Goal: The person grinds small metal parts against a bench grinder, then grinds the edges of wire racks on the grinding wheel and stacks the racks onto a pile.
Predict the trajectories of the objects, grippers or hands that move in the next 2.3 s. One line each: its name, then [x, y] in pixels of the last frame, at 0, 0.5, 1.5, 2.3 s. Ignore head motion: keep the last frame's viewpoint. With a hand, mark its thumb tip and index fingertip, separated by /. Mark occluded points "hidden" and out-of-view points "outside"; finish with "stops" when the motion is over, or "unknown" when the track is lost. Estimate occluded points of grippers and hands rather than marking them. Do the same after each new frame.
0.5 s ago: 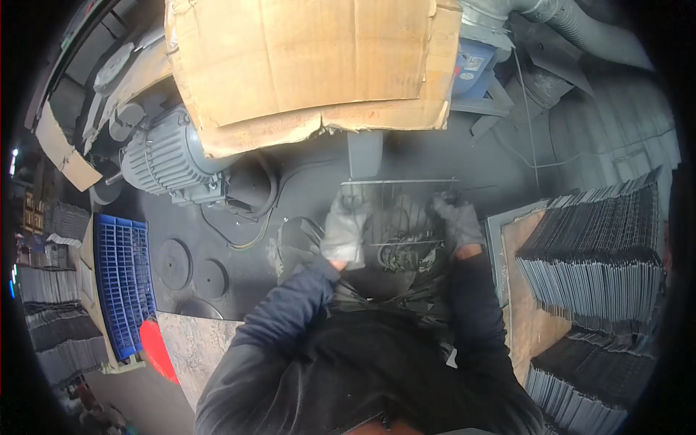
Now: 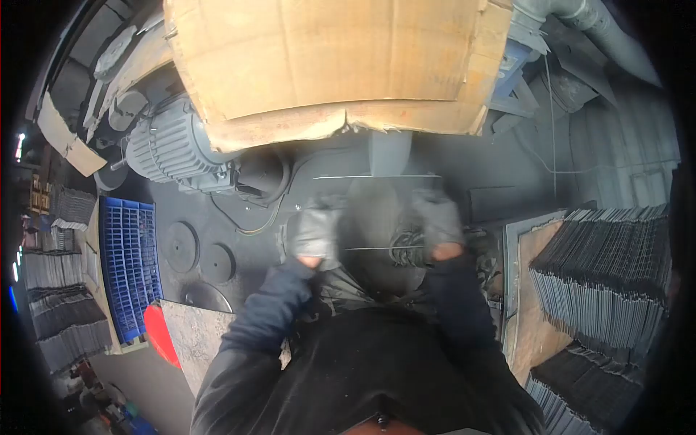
metal wire rack: [377, 212] [359, 216] [339, 216] [442, 271]
left hand: [345, 210]/[341, 206] [328, 218]/[330, 215] [305, 211]/[314, 203] [391, 268]/[385, 244]
right hand: [414, 198]/[417, 194] [399, 196]/[398, 192] [395, 194]/[382, 186] [493, 285]/[504, 264]

